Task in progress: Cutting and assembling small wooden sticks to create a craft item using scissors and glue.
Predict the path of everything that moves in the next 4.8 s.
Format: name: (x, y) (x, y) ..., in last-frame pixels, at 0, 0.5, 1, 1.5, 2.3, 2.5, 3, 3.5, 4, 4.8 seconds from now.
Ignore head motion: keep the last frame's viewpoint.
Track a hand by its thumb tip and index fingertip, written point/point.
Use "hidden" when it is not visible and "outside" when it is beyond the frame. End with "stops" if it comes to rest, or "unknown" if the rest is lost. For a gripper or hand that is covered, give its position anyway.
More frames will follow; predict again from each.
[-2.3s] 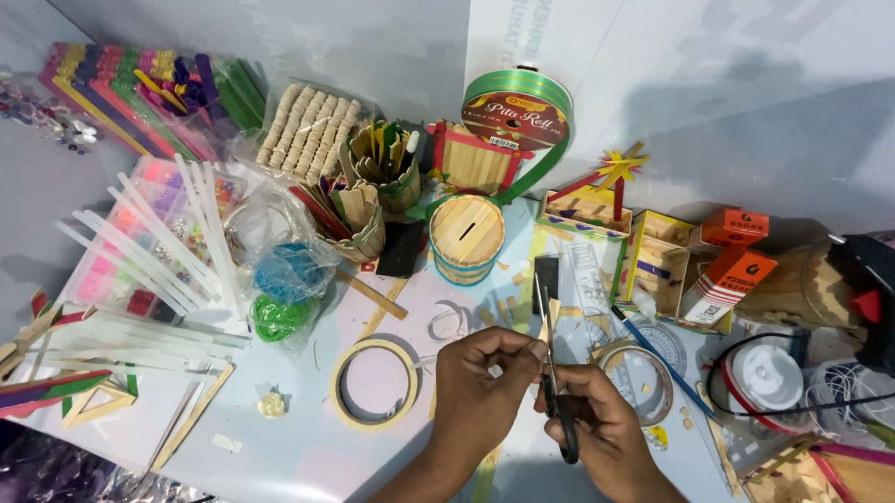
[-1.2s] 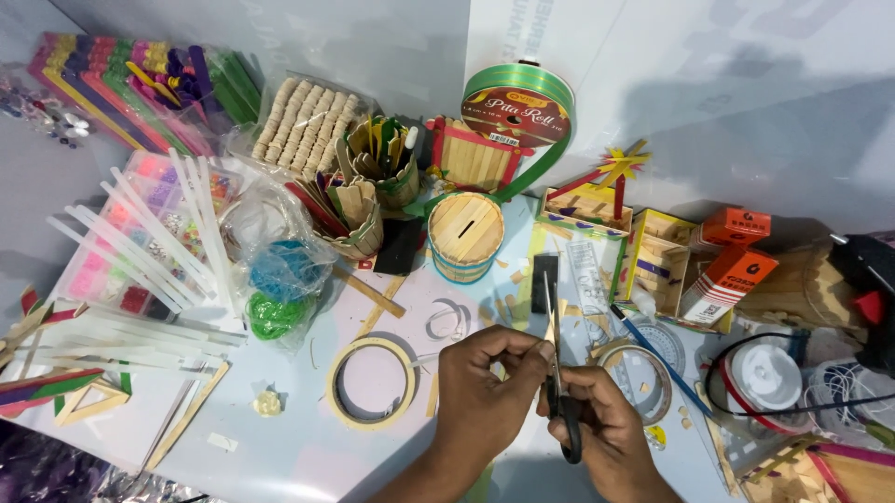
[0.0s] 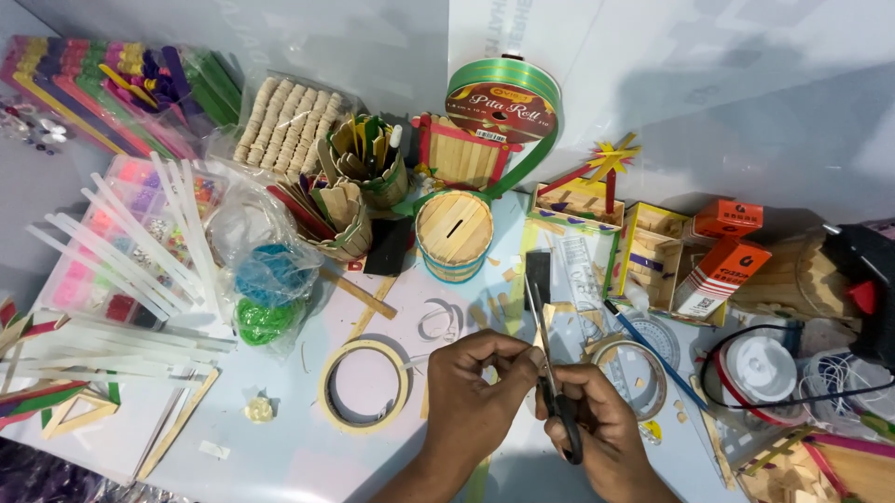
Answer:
black-handled scissors: (550, 374) (547, 374) (538, 380) (525, 406) (552, 382) (563, 400) stops
small rounded wooden stick piece: (538, 344) (537, 344) (527, 359) (507, 370) (525, 353) (535, 352) (544, 344) (545, 342) (544, 348) (532, 333)
left hand: (536, 355)/(540, 367) (533, 354)/(537, 364) (521, 359)/(524, 376) (498, 391)/(505, 398) (526, 364)/(526, 366) (531, 367)/(530, 359) (543, 356)/(543, 341) (542, 353)/(541, 343) (546, 359)/(546, 338) (522, 334)/(522, 328)
right hand: (554, 414)/(545, 375) (549, 413)/(544, 378) (535, 420)/(536, 382) (520, 424)/(520, 391) (541, 416)/(542, 406) (563, 365)/(561, 357) (551, 343)/(541, 350) (547, 343)/(546, 330) (556, 338)/(554, 330) (537, 348)/(533, 337)

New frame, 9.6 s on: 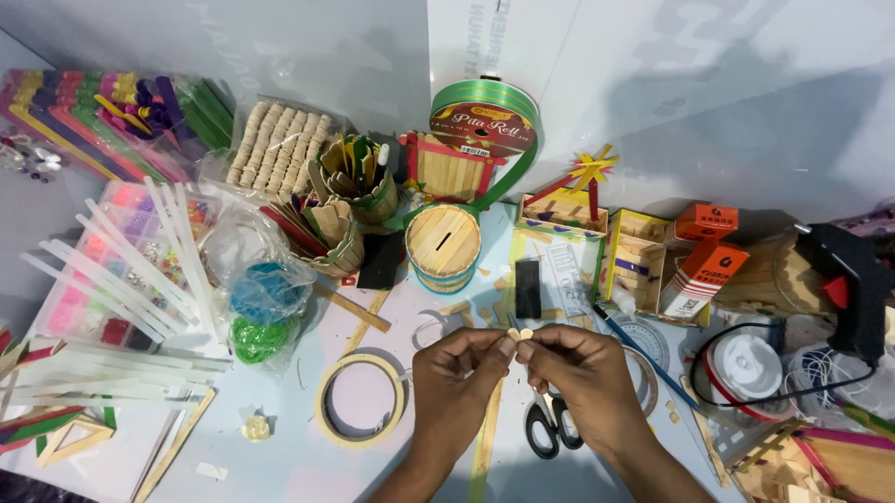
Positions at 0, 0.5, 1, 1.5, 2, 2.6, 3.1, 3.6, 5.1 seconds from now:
black-handled scissors: (543, 398) (543, 398) (543, 398) (543, 398) (543, 398) (540, 387) (556, 378) (534, 391) (530, 384)
small rounded wooden stick piece: (513, 334) (497, 329) (492, 330) (503, 335) (485, 326) (490, 333) (494, 335) (507, 343) (504, 337)
left hand: (512, 342)/(514, 341) (498, 337)/(496, 335) (494, 336)/(492, 337) (503, 344)/(502, 340) (485, 338)/(484, 328) (485, 336)/(486, 329) (492, 338)/(490, 334) (506, 344)/(501, 343) (501, 339)/(499, 331)
right hand: (520, 347)/(518, 350) (527, 340)/(516, 350) (520, 351)/(513, 358) (517, 346)/(508, 350) (507, 380)/(511, 382) (543, 433)/(559, 394) (572, 426)/(555, 390) (549, 441)/(541, 395) (539, 429)/(533, 391)

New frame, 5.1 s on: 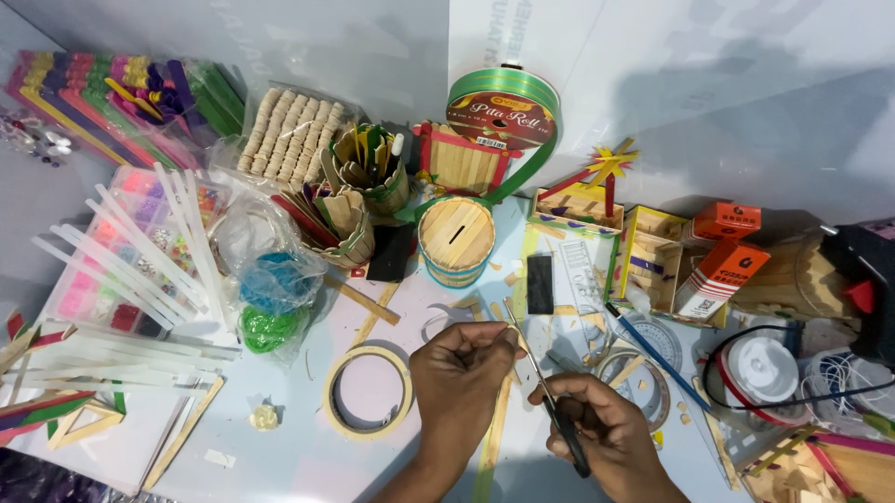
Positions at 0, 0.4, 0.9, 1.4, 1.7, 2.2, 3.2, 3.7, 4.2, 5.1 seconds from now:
black-handled scissors: (543, 383) (541, 379) (542, 381) (544, 383) (542, 383) (556, 374) (572, 403) stops
small rounded wooden stick piece: (516, 334) (517, 333) (519, 335) (517, 336) (516, 336) (518, 337) (479, 314) (470, 313) (512, 325) (513, 323)
small rounded wooden stick piece: hidden hidden hidden hidden hidden hidden (511, 370) (514, 359) (524, 328) (523, 325)
left hand: (513, 336)/(511, 328) (512, 336)/(509, 326) (513, 336)/(513, 332) (513, 337)/(515, 331) (514, 336)/(513, 332) (512, 335)/(511, 333) (490, 329)/(477, 303) (476, 328)/(466, 301) (514, 336)/(497, 297) (516, 334)/(499, 298)
right hand: (549, 427)/(543, 388) (549, 425)/(545, 388) (558, 423)/(547, 389) (551, 427)/(549, 390) (551, 428)/(549, 391) (557, 419)/(561, 373) (525, 378)/(512, 356) (519, 367)/(511, 356) (530, 332)/(528, 320) (531, 327)/(526, 316)

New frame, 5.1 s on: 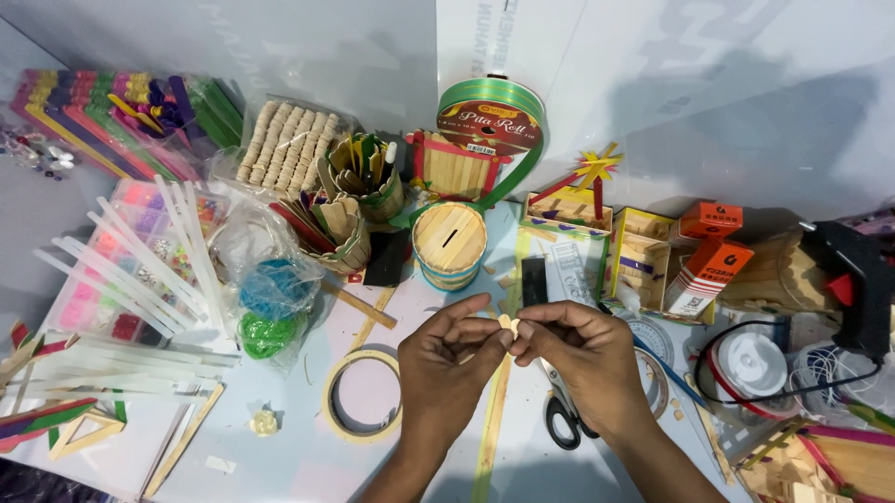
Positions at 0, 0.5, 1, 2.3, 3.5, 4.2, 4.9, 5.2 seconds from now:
left hand: (508, 334)/(491, 299) (508, 335)/(493, 299) (507, 335)/(492, 300) (502, 333)/(489, 298) (507, 332)/(505, 317) (505, 329)/(504, 327) (499, 323)/(497, 324) (498, 325)/(495, 324)
right hand: (523, 327)/(518, 317) (522, 324)/(519, 317) (521, 325)/(518, 317) (518, 324)/(517, 315) (539, 318)/(535, 307) (521, 353)/(522, 343) (556, 416)/(560, 371) (560, 422)/(559, 385)

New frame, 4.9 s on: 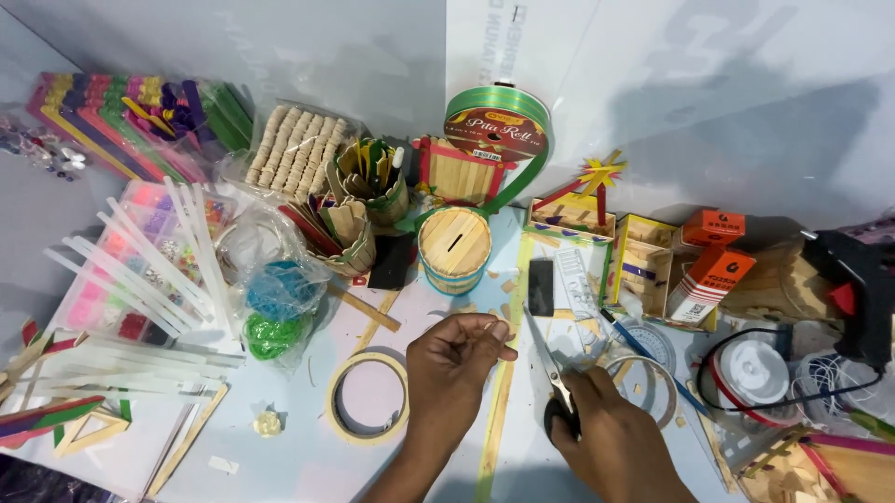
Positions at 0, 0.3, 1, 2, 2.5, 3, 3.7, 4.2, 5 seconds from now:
black-handled scissors: (557, 380) (561, 384) (560, 380) (556, 380) (558, 377) (566, 383) (556, 408) (548, 405) (548, 405)
small rounded wooden stick piece: (496, 323) (497, 324) (539, 350) (536, 348) (540, 347) (536, 351) (531, 343) (535, 338) (527, 330)
left hand: (504, 327)/(501, 328) (502, 328)/(500, 328) (538, 347)/(540, 351) (534, 347)/(537, 348) (536, 345)/(540, 347) (533, 348)/(537, 356) (525, 342)/(529, 339) (533, 344)/(536, 341) (531, 339)/(534, 317)
right hand: (558, 421)/(563, 376) (563, 427)/(562, 390) (558, 435)/(548, 383) (555, 430)/(549, 378) (555, 429)/(552, 377) (561, 439)/(556, 391) (579, 452)/(578, 432) (574, 368)/(565, 344) (575, 331)/(560, 321)

